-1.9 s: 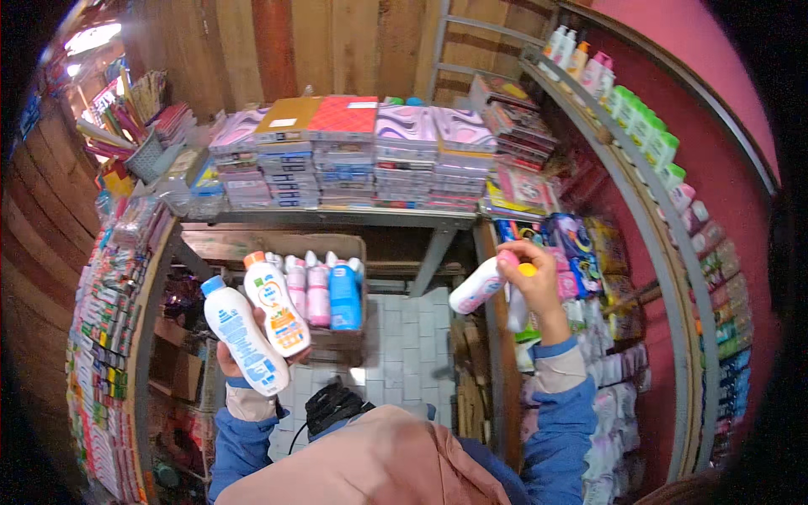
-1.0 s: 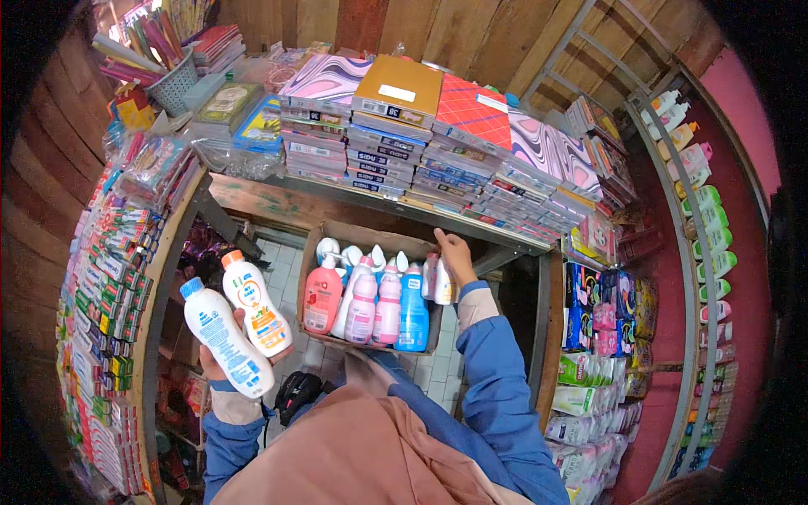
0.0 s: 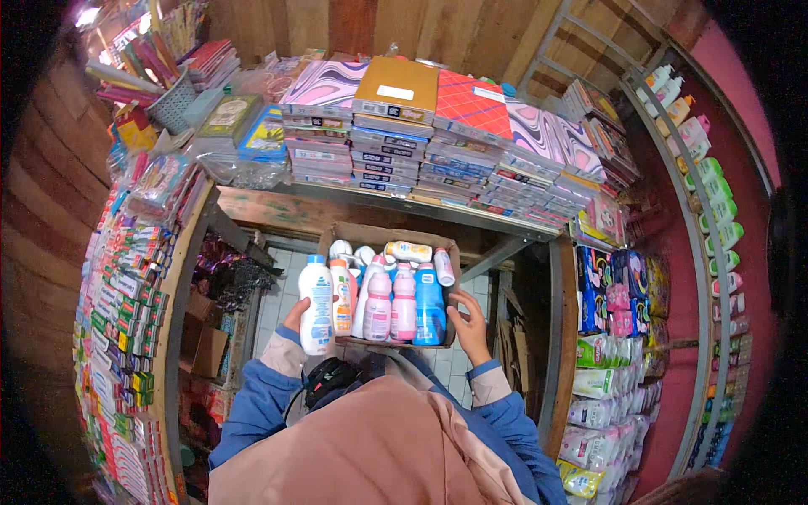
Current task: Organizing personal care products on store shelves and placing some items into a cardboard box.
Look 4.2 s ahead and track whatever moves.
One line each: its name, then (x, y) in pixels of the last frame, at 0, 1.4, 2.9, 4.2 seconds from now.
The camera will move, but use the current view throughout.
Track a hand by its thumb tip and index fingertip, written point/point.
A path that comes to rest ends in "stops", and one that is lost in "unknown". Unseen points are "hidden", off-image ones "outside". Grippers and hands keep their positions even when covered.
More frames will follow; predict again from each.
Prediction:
white bottle with blue cap: (316, 306) (381, 334) stops
left hand: (302, 298)/(332, 292) (553, 433)/(562, 403) unknown
right hand: (449, 310)/(452, 297) outside/(600, 500) unknown

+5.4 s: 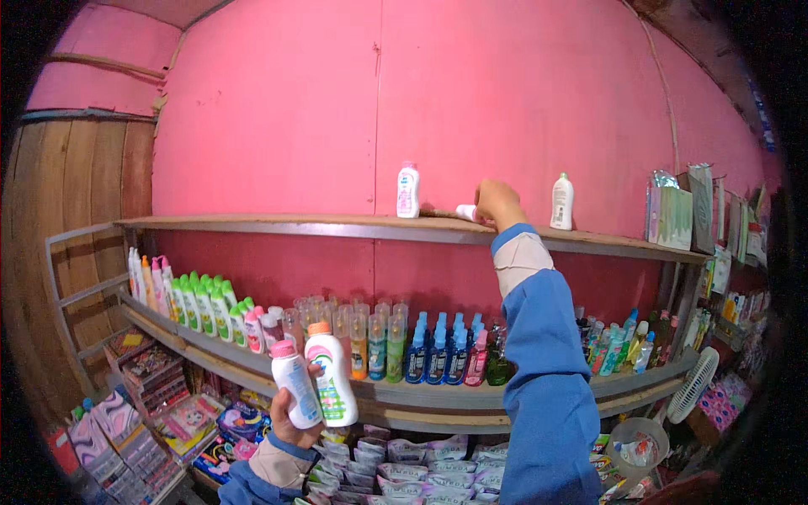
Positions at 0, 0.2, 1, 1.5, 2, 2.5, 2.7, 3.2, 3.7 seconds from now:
white bottle with pink cap and blue label: (295, 384) (271, 377) (248, 411) (241, 481) outside hidden hidden hidden hidden
white bottle with orange cap and green label: (331, 376) (311, 372) (284, 404) (273, 471) outside hidden hidden hidden hidden
small white bottle with pink cap and blue label: (468, 212) (471, 212) (468, 199) (470, 186) (410, 210) outside outside hidden hidden
left hand: (280, 390)/(315, 365) (257, 383)/(292, 361) (237, 416)/(270, 396) (233, 491)/(261, 467) unknown
right hand: (479, 215)/(485, 202) (478, 218)/(484, 207) (477, 186)/(478, 174) (478, 161)/(482, 147) (445, 258)/(442, 238) outside outside outside unknown

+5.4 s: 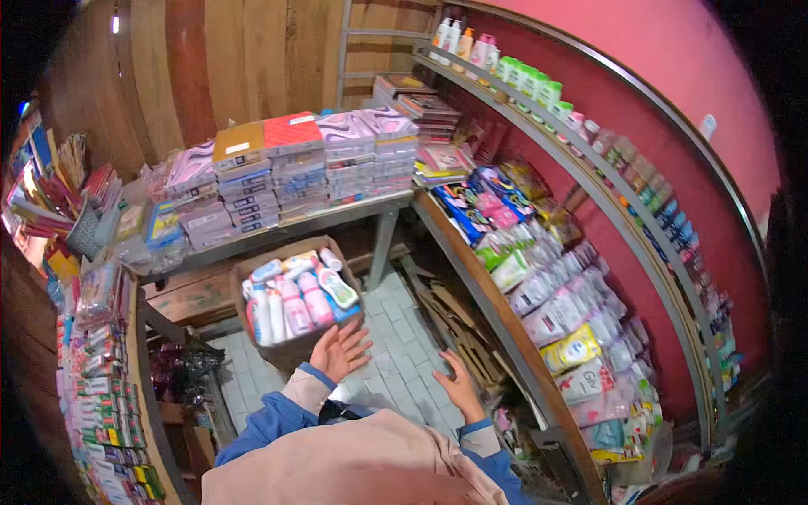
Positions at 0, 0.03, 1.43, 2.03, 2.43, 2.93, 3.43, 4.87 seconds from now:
cream bottle with green cap: (762, 214) (762, 214) (762, 214) (759, 219) hidden (635, 183) (499, 215) (509, 335)
left hand: (336, 327)/(356, 322) (346, 333)/(366, 328) (721, 216)/(713, 193) (688, 191)/(683, 176) (699, 208)/(694, 183) (630, 193)/(631, 198) (500, 220)/(501, 226) (513, 353)/(512, 346)

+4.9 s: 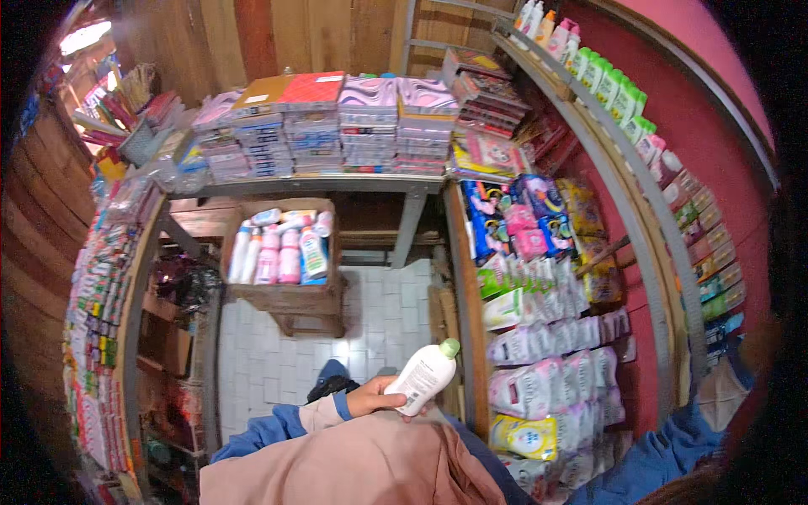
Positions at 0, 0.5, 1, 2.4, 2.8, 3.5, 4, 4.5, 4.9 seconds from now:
white bottle with blue cap: (240, 252) (240, 252) (240, 252) (240, 252) (240, 252) (240, 252) (240, 252) (250, 257) (253, 264)
cream bottle with green cap: (423, 376) (304, 312) (225, 265) (228, 257) (228, 257) (228, 257) (228, 250) (229, 250) (242, 268)
white bottle with pink cap and pink-blue label: hidden (369, 269) (279, 248) hidden hidden (258, 227) stops
left hand: (403, 397)/(423, 389) (294, 331)/(306, 328) (220, 277)/(226, 277) (289, 284)/(297, 255) (299, 259)/(334, 268) (199, 296)/(213, 290) (208, 255)/(216, 253) (248, 257)/(249, 237) (251, 267)/(257, 242)

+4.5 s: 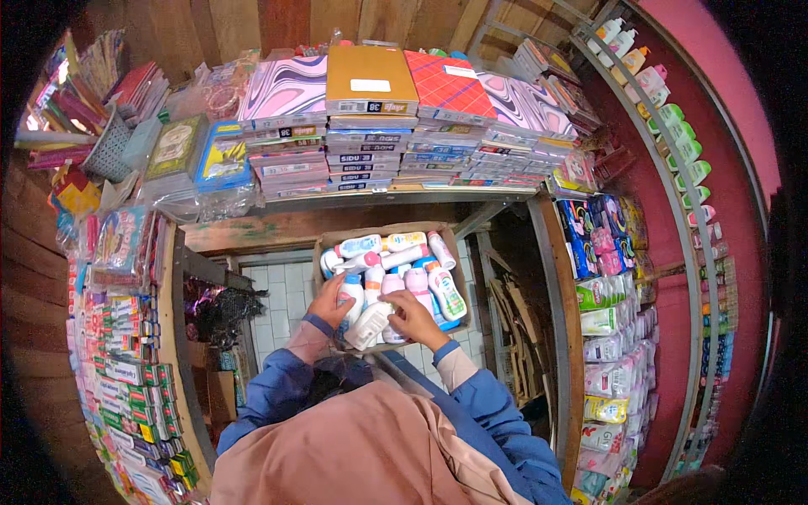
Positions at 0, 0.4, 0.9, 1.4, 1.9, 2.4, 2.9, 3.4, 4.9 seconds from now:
white bottle with blue cap: (351, 300) (350, 305) (348, 303) (337, 310) stops
small white bottle with pink cap and pink label: (441, 250) (441, 250) (441, 250) (441, 250) (441, 250) (441, 250) (437, 245) (433, 244) (418, 349)
small white bottle with pink cap and blue label: (404, 256) (404, 256) (404, 256) (404, 256) (404, 256) (404, 256) (404, 256) (404, 256) (451, 326)
cream bottle with green cap: (370, 324) (383, 336) (424, 360) (460, 382) (432, 334) (403, 317) (381, 313) (387, 318) (387, 318)
left hand: (350, 301)/(341, 273) (353, 311)/(345, 274) (358, 309)/(346, 280) (346, 314)/(326, 291) (354, 301)/(330, 270) (405, 339)/(405, 309) (398, 356)/(402, 337) (417, 352)/(417, 336) (432, 369)/(429, 339)
right hand: (394, 316)/(386, 297) (398, 341)/(395, 319) (424, 359)/(430, 348) (464, 385)/(468, 377) (453, 344)/(456, 335) (422, 313)/(424, 304) (439, 260)/(441, 241) (439, 260)/(437, 230) (461, 318)/(444, 306)

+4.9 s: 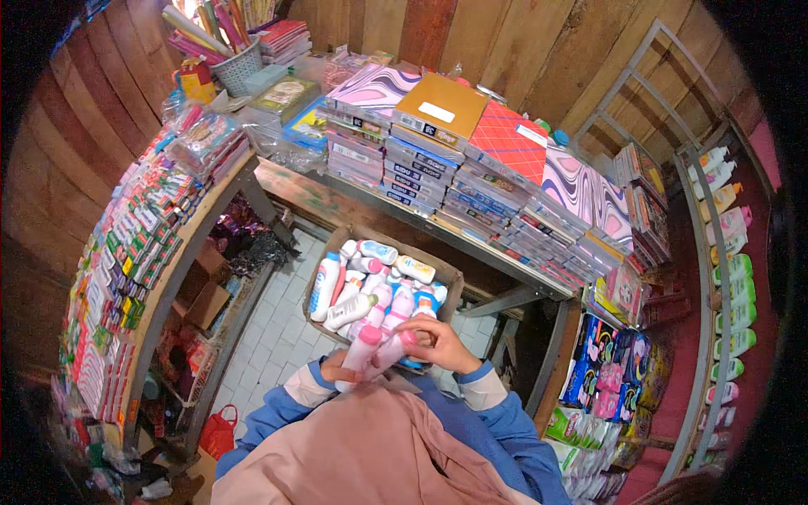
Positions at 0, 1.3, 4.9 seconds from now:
small white bottle with pink cap and pink label: (360, 355) (334, 389) outside
small white bottle with pink cap and blue label: (393, 350) (365, 411) outside
white bottle with pink cap and pink-blue label: (365, 265) (467, 419) hidden
left hand: (356, 377)/(376, 355) (317, 388)/(367, 404) outside
right hand: (407, 350)/(399, 329) (494, 439)/(495, 429) unknown

